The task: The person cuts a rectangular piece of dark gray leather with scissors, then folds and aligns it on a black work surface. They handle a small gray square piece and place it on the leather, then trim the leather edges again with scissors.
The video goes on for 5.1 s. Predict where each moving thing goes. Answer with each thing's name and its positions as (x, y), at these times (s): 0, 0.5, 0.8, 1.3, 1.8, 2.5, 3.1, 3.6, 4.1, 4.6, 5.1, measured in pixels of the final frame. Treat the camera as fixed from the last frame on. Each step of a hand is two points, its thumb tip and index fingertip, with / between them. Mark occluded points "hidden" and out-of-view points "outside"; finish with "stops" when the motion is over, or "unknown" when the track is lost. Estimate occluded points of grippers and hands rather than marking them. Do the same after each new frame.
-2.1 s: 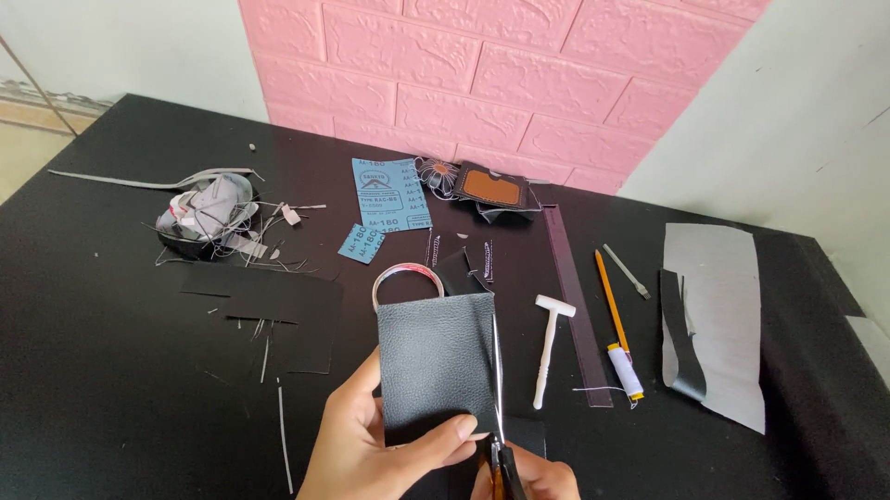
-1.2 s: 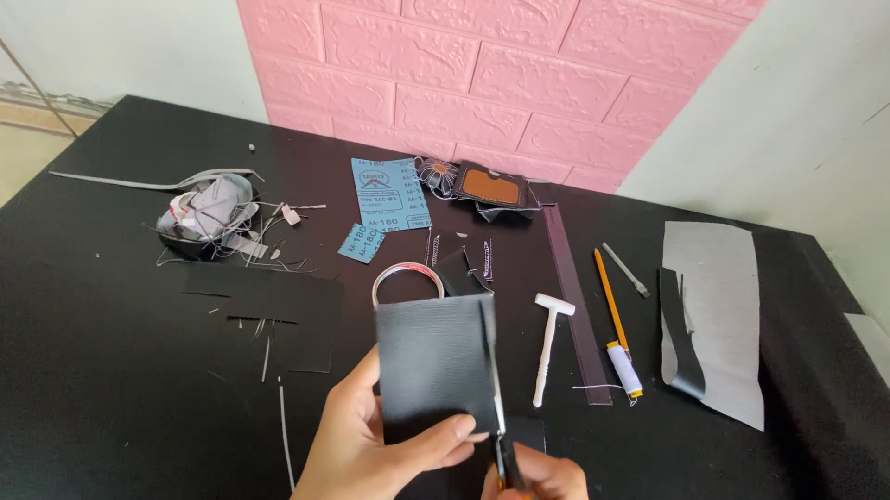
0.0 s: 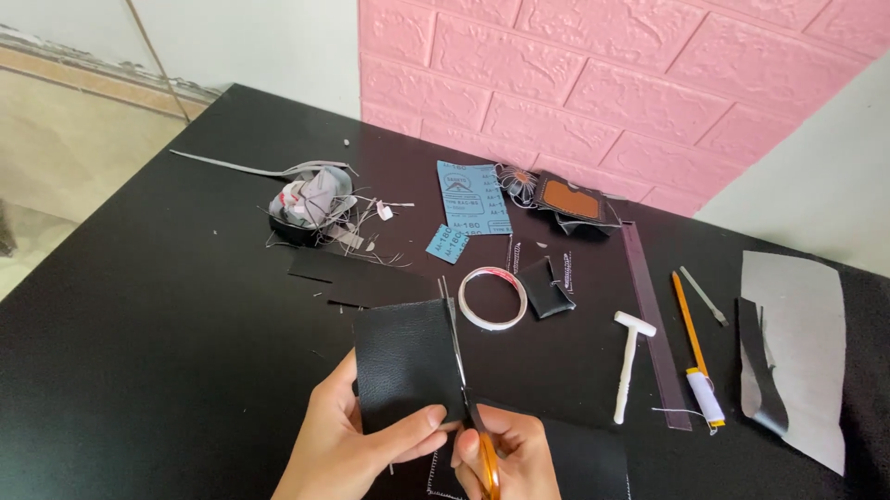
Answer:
dark gray leather square: (409, 365) (370, 350) (426, 353) (497, 351) (482, 350) (459, 340) (447, 352) (407, 367) (381, 372) (441, 399) (564, 479)
scissors with amber handles: (470, 403) (500, 373) (526, 412) (558, 437) (546, 435) (527, 426) (513, 419) (474, 419) (454, 407) (753, 471) outside
left hand: (443, 409)/(428, 353) (395, 391)/(378, 382) (436, 364)/(453, 353) (521, 396)/(514, 382) (511, 399)/(507, 359) (489, 385)/(486, 335) (473, 395)/(469, 357) (432, 405)/(431, 374) (399, 401)/(395, 371) (433, 416)/(435, 398) (554, 484)/(530, 478)
right hand: (463, 427)/(460, 464) (528, 402)/(472, 447) (556, 456)/(488, 469) (591, 496)/(514, 480) outside/(514, 494) (537, 486)/outside (517, 463)/outside (470, 447)/(474, 494) (459, 442)/(458, 482) outside outside

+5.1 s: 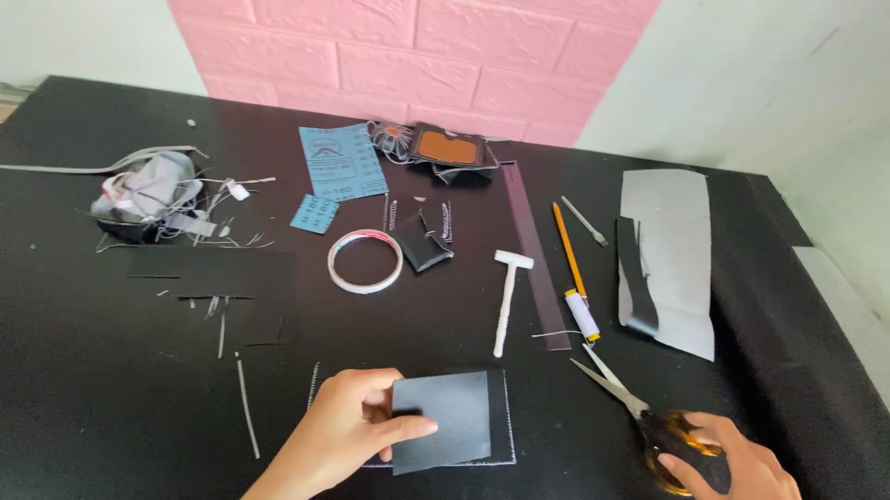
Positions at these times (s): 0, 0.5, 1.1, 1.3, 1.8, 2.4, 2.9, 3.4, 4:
dark gray leather square: (441, 421) (482, 424) (472, 422) (471, 423) (471, 416) stops
left hand: (432, 427)/(406, 428) (471, 430)/(446, 415) (422, 470)/(427, 393) (424, 472)/(424, 394) (430, 469)/(431, 387) (431, 472)/(434, 403) (431, 468)/(438, 387) (430, 463)/(436, 395) (428, 454)/(432, 405)
right hand: (664, 452)/(686, 422) (521, 413)/(530, 426) (505, 414)/(509, 418) (501, 418)/(516, 420) (509, 421)/(515, 383) (515, 416)/(510, 386) (514, 417)/(512, 374) (513, 427)/(513, 376) (516, 412)/(514, 368)

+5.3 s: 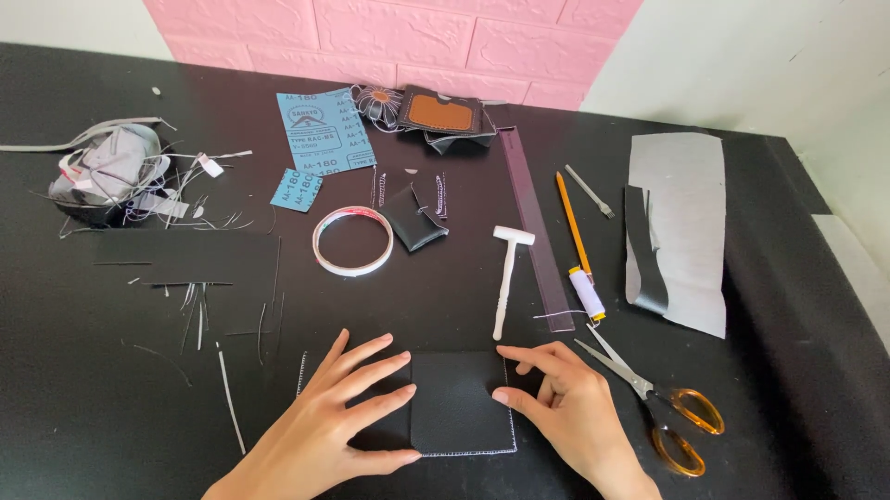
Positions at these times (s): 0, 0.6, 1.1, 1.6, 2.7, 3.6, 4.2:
dark gray leather square: (460, 403) (460, 402) (461, 403) (462, 405) (482, 215) (489, 228) (482, 201)
left hand: (415, 457)/(415, 396) (422, 399)/(408, 349) (428, 386)/(422, 359) (427, 387)/(428, 378) (436, 207)/(386, 264) (444, 229)/(430, 261) (428, 224)/(419, 232)
right hand: (501, 395)/(500, 352) (502, 395)/(497, 351) (500, 395)/(501, 361) (499, 399)/(494, 356) (547, 256)/(546, 229) (548, 268)/(550, 239) (544, 243)/(542, 218)

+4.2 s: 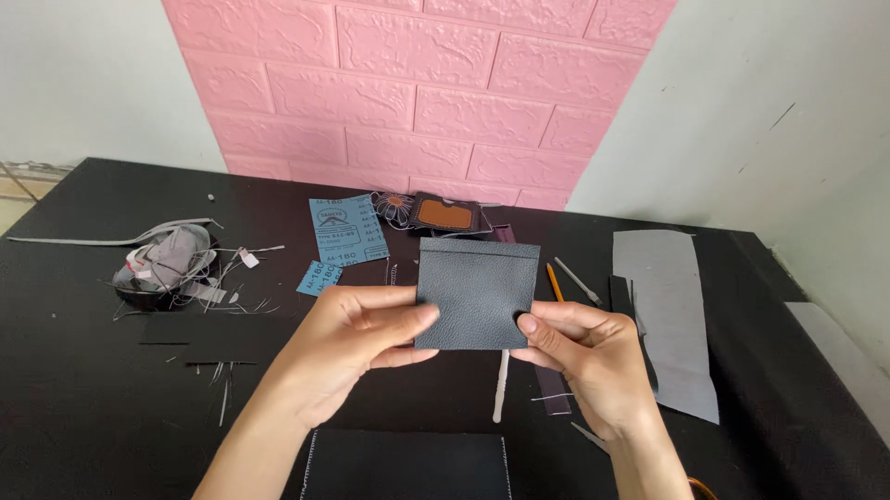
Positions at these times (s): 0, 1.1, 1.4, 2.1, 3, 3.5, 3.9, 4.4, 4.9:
left hand: (431, 314)/(424, 321) (431, 327)/(435, 301) (433, 324)/(444, 314) (431, 325)/(444, 313) (430, 325)/(445, 308) (431, 326)/(443, 311) stops

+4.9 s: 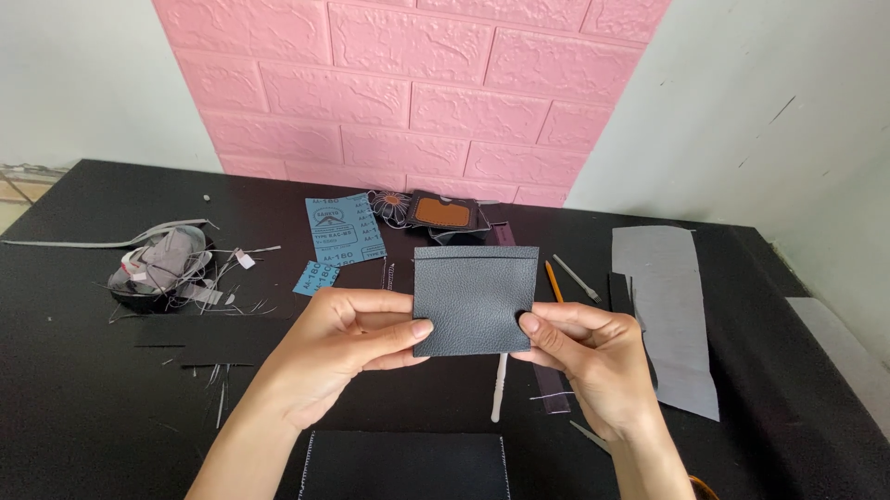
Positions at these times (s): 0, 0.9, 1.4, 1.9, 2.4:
dark gray leather square: (476, 301) (474, 306) (473, 311) (453, 413) (400, 355)
left hand: (430, 330)/(443, 317) (432, 333)/(440, 334) (434, 341)/(436, 334) (451, 416)/(417, 402) (405, 358)/(359, 399)
right hand: (531, 329)/(527, 305) (531, 330)/(528, 308) (529, 333)/(528, 311) (500, 395)/(492, 385) (651, 428)/(636, 391)

